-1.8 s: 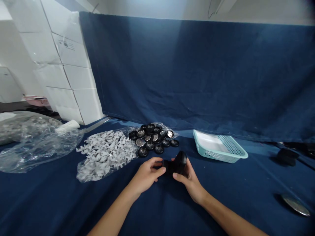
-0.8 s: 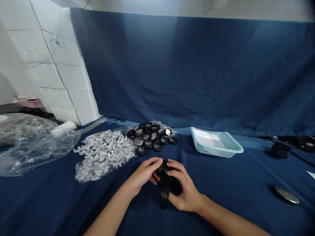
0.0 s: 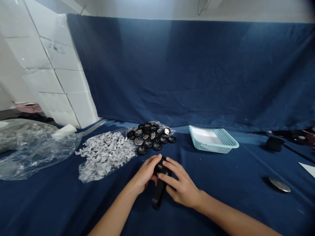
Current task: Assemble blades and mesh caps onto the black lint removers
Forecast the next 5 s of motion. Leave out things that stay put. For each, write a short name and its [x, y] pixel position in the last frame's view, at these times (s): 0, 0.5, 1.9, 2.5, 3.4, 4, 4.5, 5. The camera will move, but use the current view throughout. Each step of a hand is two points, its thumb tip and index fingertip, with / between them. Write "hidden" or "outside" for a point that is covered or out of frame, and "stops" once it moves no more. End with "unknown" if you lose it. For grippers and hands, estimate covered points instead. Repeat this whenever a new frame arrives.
black lint remover: [159, 187] [170, 169] [171, 164] [173, 163] [170, 164] [171, 161] [169, 159] [163, 157]
round mesh cap: [159, 165] [159, 165] [162, 166] [166, 164] [163, 167] [164, 165] [156, 162] [164, 178]
left hand: [162, 155]/[162, 161] [170, 173]/[169, 157] [171, 171]/[162, 162] [169, 172]/[168, 151] [170, 164]/[164, 154] [172, 168]/[165, 156] [160, 162]/[164, 154] [174, 178]/[175, 169]
right hand: [170, 184]/[158, 178] [164, 184]/[159, 165] [172, 174]/[170, 159] [174, 174]/[171, 158] [173, 174]/[171, 158] [174, 173]/[172, 157] [169, 170]/[175, 153] [169, 172]/[173, 153]

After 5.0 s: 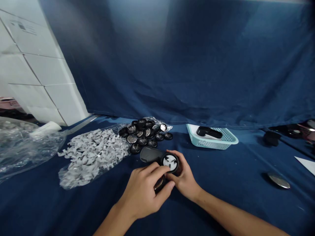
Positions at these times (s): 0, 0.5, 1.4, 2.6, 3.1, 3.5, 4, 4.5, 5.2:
black lint remover: [157, 158] [164, 161] [165, 165] [168, 169] [169, 169] [171, 170] [171, 170] [169, 182] [166, 171]
round mesh cap: [159, 183] [155, 171] hidden [158, 167] [157, 166] [161, 166] [161, 169] [156, 184] [159, 175]
left hand: [170, 183]/[171, 172] [161, 171]/[161, 153] [156, 165]/[157, 160] [157, 176]/[159, 154] [161, 174]/[158, 159] [164, 177]/[166, 156] [164, 177]/[166, 157] [164, 186]/[163, 169] [156, 163]/[157, 166]
right hand: [165, 174]/[170, 153] [164, 173]/[169, 153] [168, 180]/[166, 163] [164, 179]/[166, 157] [163, 181]/[167, 158] [163, 180]/[167, 156] [164, 182]/[167, 157] [162, 196]/[163, 167] [168, 180]/[165, 166]

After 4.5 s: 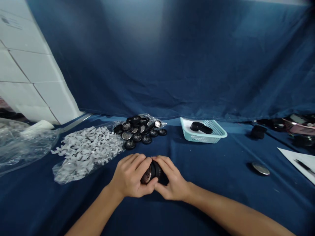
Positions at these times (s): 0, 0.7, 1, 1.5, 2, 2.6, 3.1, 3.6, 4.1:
black lint remover: [159, 172] [157, 163] [156, 164] [161, 172] [156, 168] [166, 174] [163, 172] stops
round mesh cap: [147, 174] [150, 167] [148, 161] [148, 161] [144, 164] [151, 155] [149, 158] stops
left hand: [154, 176]/[154, 161] [147, 156]/[149, 159] [148, 155]/[148, 152] [152, 171]/[148, 149] [141, 159]/[147, 162] [150, 167]/[153, 160] [148, 155]/[148, 148] [152, 162]/[147, 141] [149, 151]/[149, 151]
right hand: [153, 185]/[154, 159] [159, 172]/[155, 158] [155, 173]/[156, 155] [164, 162]/[159, 150] [152, 187]/[154, 161] [161, 147]/[155, 154] [157, 151]/[155, 150] stops

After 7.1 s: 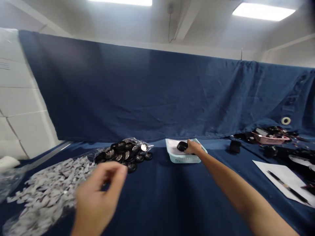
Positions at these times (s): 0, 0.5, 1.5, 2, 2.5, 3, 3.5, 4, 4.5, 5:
black lint remover: [184, 146] [172, 155] [146, 197] [127, 226] [132, 202] [143, 209] [140, 208] stops
small white blade: hidden hidden hidden hidden [146, 170] [146, 176] [144, 178] stops
right hand: [185, 146]/[187, 143] [174, 147]/[164, 160] [80, 172]/[85, 166] [80, 172]/[82, 166] [144, 170]/[152, 164] [149, 171]/[152, 172] [144, 178]/[144, 172] [145, 178]/[144, 169] [145, 179]/[146, 168] [147, 175]/[146, 177]

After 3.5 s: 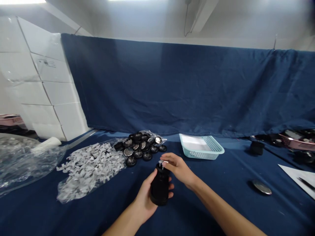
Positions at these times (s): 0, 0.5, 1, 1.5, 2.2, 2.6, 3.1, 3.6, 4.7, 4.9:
left hand: [159, 169]/[168, 173] [159, 169]/[167, 172] [159, 169]/[167, 172] [159, 169]/[167, 172] [160, 169]/[161, 166] [160, 170]/[157, 164] stops
right hand: [162, 163]/[162, 158] [163, 163]/[162, 156] [163, 164]/[163, 155] [164, 161]/[163, 163] [166, 164]/[165, 165] [164, 164]/[164, 167] [164, 162]/[163, 163] [164, 160]/[160, 165] [166, 158]/[163, 167] [167, 156]/[162, 167]

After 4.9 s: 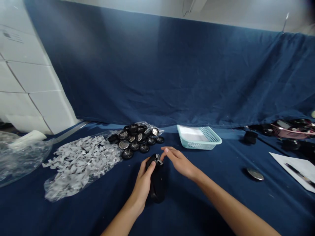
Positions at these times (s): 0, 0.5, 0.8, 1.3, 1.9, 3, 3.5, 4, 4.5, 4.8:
black lint remover: [157, 180] [157, 175] [160, 174] [186, 168] [189, 171] [189, 173] stops
small white blade: [158, 159] [159, 156] [163, 155] [190, 154] [194, 154] [193, 155] [196, 157] stops
oval metallic piece: [255, 174] [255, 174] [255, 174] [255, 174] [253, 171] hidden hidden [213, 166] stops
left hand: [155, 161]/[153, 157] [157, 160]/[154, 154] [162, 159]/[158, 154] [190, 156]/[183, 150] [190, 155]/[193, 157] [189, 157]/[190, 156] [192, 158]/[192, 155] stops
right hand: [165, 149]/[160, 160] [166, 150]/[163, 161] [170, 150]/[166, 159] [202, 155]/[193, 161] [243, 170]/[244, 165] [204, 164]/[195, 155] [208, 164]/[197, 156] [209, 164]/[198, 158] [209, 162]/[198, 155] [209, 160]/[202, 160]

